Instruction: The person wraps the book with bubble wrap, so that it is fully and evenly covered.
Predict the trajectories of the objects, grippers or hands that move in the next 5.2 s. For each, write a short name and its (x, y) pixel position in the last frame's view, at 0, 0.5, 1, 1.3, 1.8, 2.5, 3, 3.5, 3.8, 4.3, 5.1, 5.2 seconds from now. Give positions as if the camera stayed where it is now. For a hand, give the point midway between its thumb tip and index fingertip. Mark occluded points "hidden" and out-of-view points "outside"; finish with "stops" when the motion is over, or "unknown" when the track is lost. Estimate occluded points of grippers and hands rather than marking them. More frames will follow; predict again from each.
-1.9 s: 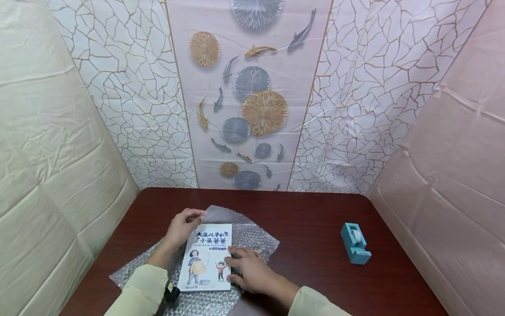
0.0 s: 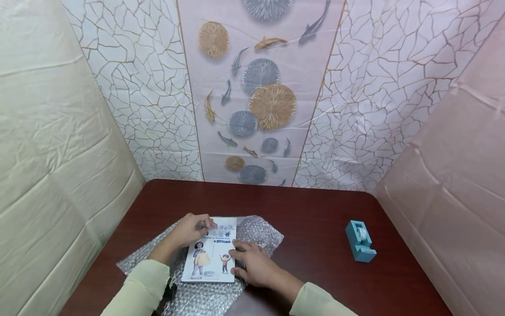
left hand: (214, 229) (224, 227) (228, 232) (229, 231) (229, 231) (229, 229) (226, 226) (226, 226) (226, 227) (226, 229) (225, 232) (224, 234)
right hand: (235, 259) (235, 260) (235, 260) (235, 259) (233, 249) (235, 247) (232, 250) (230, 252) stops

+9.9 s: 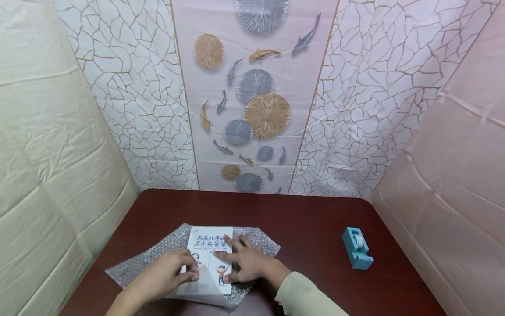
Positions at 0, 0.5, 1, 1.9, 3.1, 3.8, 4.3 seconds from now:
left hand: (205, 276) (204, 266) (205, 260) (207, 255) (207, 257) (212, 254) (212, 254)

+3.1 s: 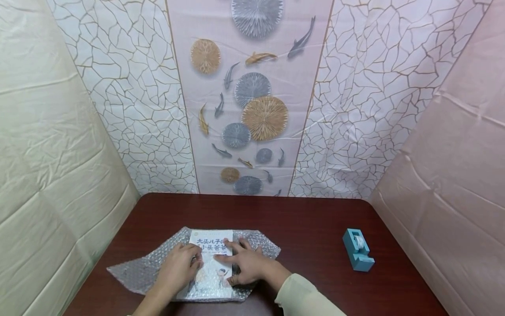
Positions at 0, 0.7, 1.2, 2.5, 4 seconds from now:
left hand: (206, 260) (212, 257) (212, 258) (208, 260) (181, 251)

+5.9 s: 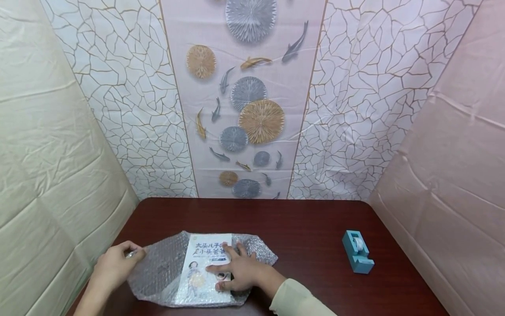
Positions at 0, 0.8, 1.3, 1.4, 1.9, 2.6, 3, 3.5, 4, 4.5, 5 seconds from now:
clear bubble wrap sheet: (200, 270) (205, 271) (208, 271) (209, 270) (212, 270) (213, 270) (214, 270) stops
left hand: (151, 250) (170, 246) (181, 250) (184, 250) (198, 254) (210, 262) (213, 265) (215, 267) (216, 267) (227, 270) (231, 284)

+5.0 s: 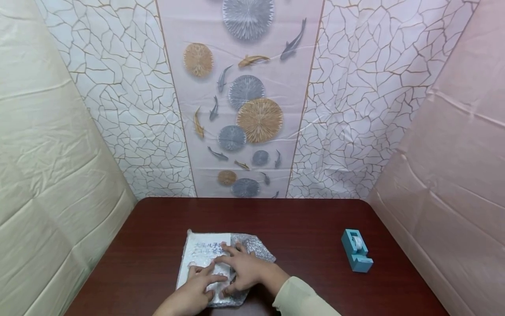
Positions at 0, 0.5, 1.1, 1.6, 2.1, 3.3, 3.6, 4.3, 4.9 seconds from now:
left hand: (229, 284) (230, 287) (225, 268) (226, 266) (229, 269) (231, 262) stops
right hand: (221, 274) (223, 273) (224, 273) (225, 271) (226, 274) (231, 260) stops

